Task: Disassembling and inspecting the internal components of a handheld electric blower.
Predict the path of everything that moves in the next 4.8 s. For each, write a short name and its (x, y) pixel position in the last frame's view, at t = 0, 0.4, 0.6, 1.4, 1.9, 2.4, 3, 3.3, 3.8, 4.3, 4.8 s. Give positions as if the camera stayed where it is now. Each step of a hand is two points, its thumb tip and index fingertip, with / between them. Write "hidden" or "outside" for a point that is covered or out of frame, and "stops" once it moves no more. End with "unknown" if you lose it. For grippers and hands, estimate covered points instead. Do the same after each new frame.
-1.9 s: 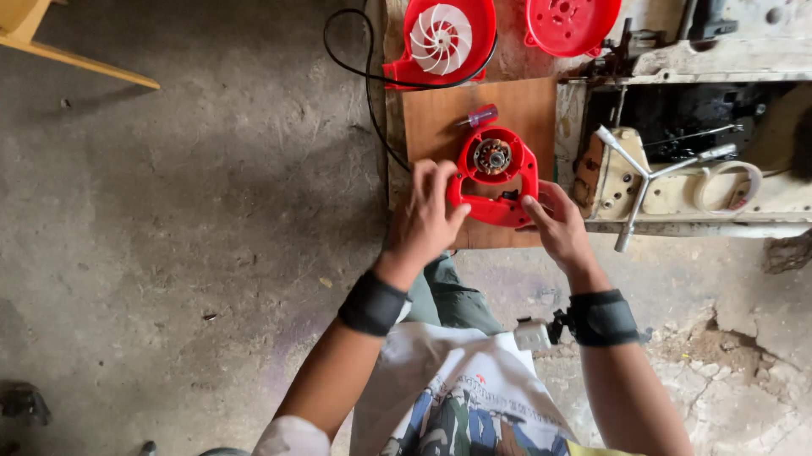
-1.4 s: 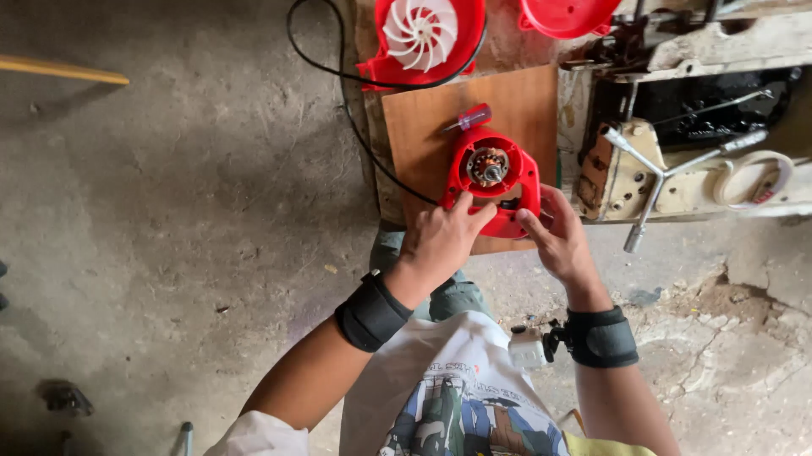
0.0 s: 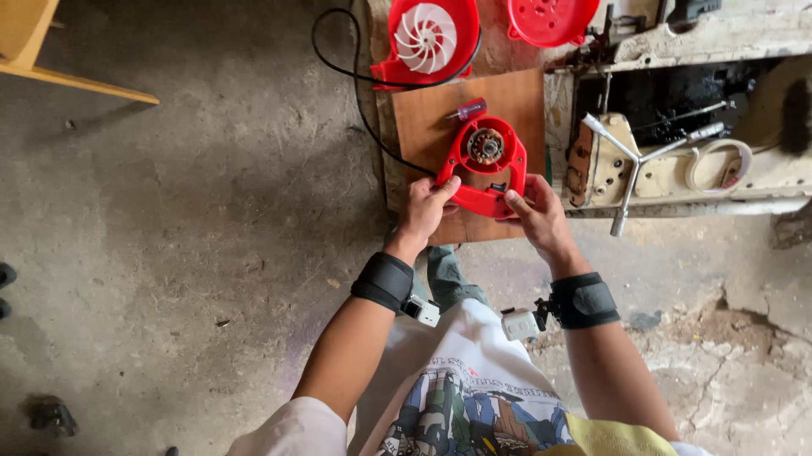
stubby purple-handled screwdriver: (469, 110) (469, 110) (469, 110) (469, 110) (469, 110) (469, 110) (507, 91) (537, 186) (528, 191) (525, 187) (518, 188)
left hand: (454, 179)/(457, 186) (454, 185)/(456, 187) (452, 185)/(453, 187) (465, 198)/(465, 195) (462, 194)/(464, 195) (460, 193)/(459, 201) (464, 199)/(460, 206) (458, 178)/(447, 171) (461, 179)/(456, 173) (460, 168)/(451, 164) (462, 171)/(451, 164)
right hand: (509, 191)/(509, 182) (516, 189)/(507, 186) (511, 191)/(502, 188) (504, 201)/(497, 195) (498, 200)/(499, 197) (480, 110)/(476, 90) (508, 118)/(513, 90) (534, 193)/(538, 178) (520, 204)/(527, 189) (514, 205)/(520, 189) (512, 204)/(514, 190)

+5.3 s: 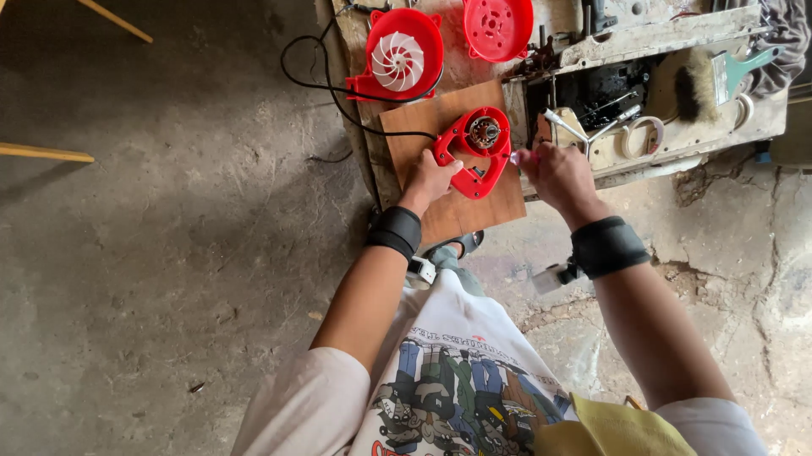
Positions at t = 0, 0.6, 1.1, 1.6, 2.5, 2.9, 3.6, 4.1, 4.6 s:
right hand: (521, 157)/(533, 165) (521, 167)/(523, 150) (519, 167)/(519, 158) (522, 163)/(524, 147) (524, 165)/(516, 156) (520, 150)/(534, 167) (520, 162)/(519, 153) (508, 159)/(521, 154) (519, 160)/(522, 146)

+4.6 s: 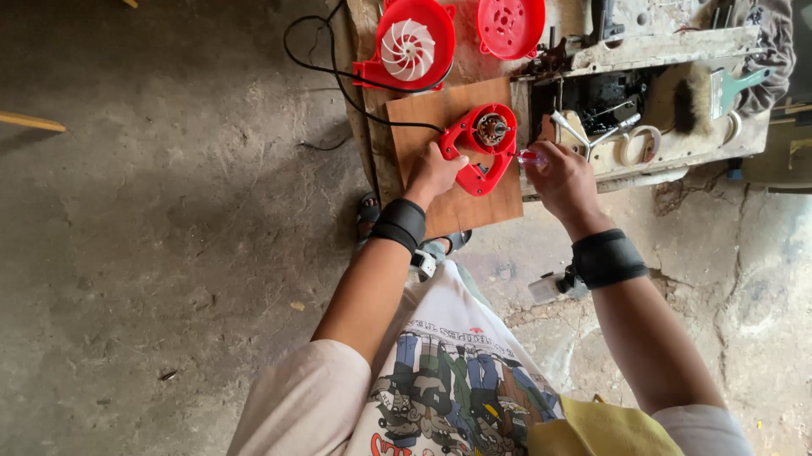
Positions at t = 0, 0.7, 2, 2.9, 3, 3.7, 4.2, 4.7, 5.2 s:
stubby purple-handled screwdriver: (529, 157) (522, 159) (527, 158) (545, 146) (552, 138) (481, 126) (485, 124) (488, 126) (481, 124)
right hand: (527, 164)/(531, 150) (523, 165)/(521, 158) (529, 165)/(526, 149) (539, 147)/(550, 154) (542, 140)/(550, 136) (478, 132)/(477, 119) (472, 126)/(494, 125) (482, 130)/(481, 119) (478, 127)/(477, 117)

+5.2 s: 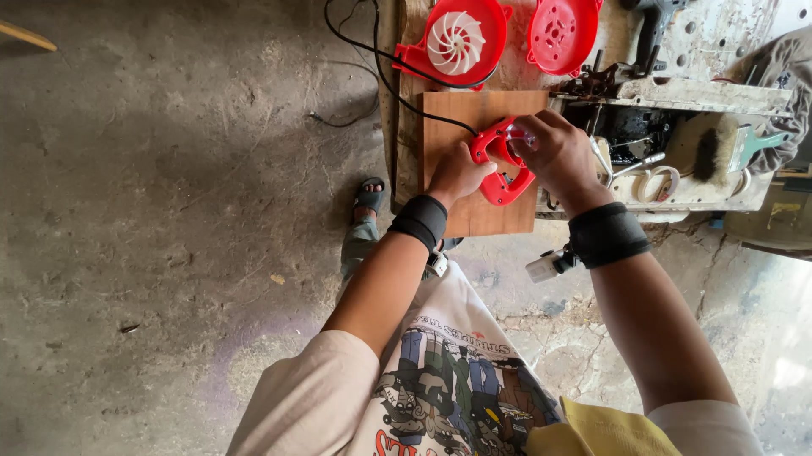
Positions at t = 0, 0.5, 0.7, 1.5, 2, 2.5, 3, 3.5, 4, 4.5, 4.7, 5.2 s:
right hand: (516, 138)/(516, 128) (512, 142)/(510, 132) (513, 136)/(528, 133) (517, 141)/(513, 134) (521, 120)/(529, 135) (517, 139)/(518, 130) (516, 139)/(514, 131) (520, 124)/(531, 138) (515, 143)/(516, 129) (517, 142)/(510, 130) (519, 142)/(512, 132) (521, 146)/(504, 133)

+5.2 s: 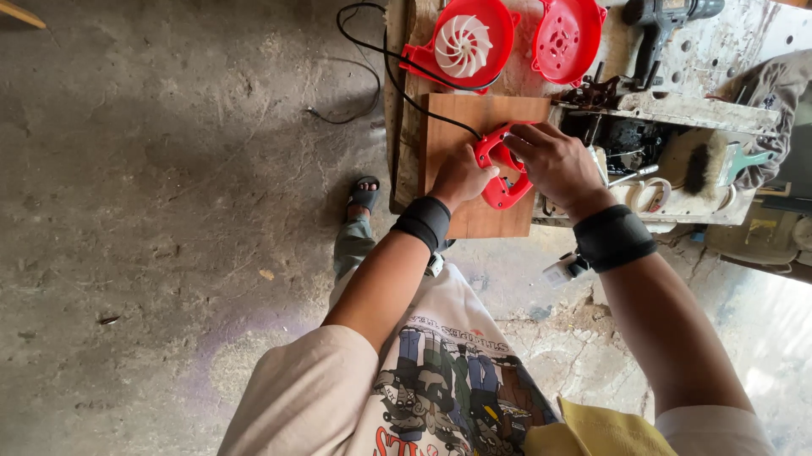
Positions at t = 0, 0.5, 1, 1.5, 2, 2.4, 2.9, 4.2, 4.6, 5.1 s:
stubby purple-handled screwdriver: (511, 142) (515, 147) (530, 140) (520, 140) (516, 140) (514, 138) (540, 124) (507, 150) (499, 161) (497, 155)
right hand: (523, 153)/(507, 139) (515, 135)/(529, 146) (523, 141)/(522, 133) (521, 144)/(517, 135) (520, 145)/(513, 138) (521, 148)/(515, 140) (521, 122)/(536, 125) (504, 152)/(513, 145) (493, 162)/(497, 154) (503, 150)/(511, 157)

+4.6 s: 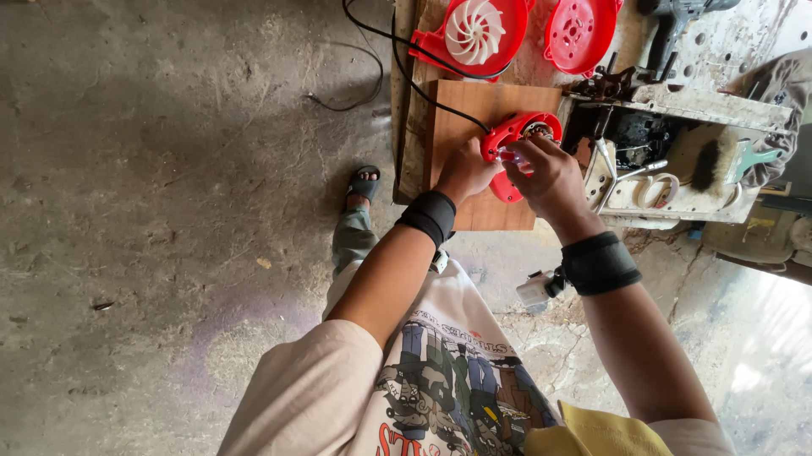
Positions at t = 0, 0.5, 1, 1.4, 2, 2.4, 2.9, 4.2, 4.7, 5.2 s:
stubby purple-handled screwdriver: (511, 158) (507, 151) (513, 162) (504, 156) (507, 154) (520, 155) (506, 161) (531, 214) (526, 212) (532, 216)
right hand: (505, 159)/(509, 150) (514, 146)/(522, 154) (507, 164)/(506, 153) (506, 171)/(497, 158) (497, 159)/(507, 153) (514, 158)/(515, 142) (507, 166)/(501, 155) (524, 219)/(529, 210) (530, 205)/(534, 216) (525, 219)/(530, 209)

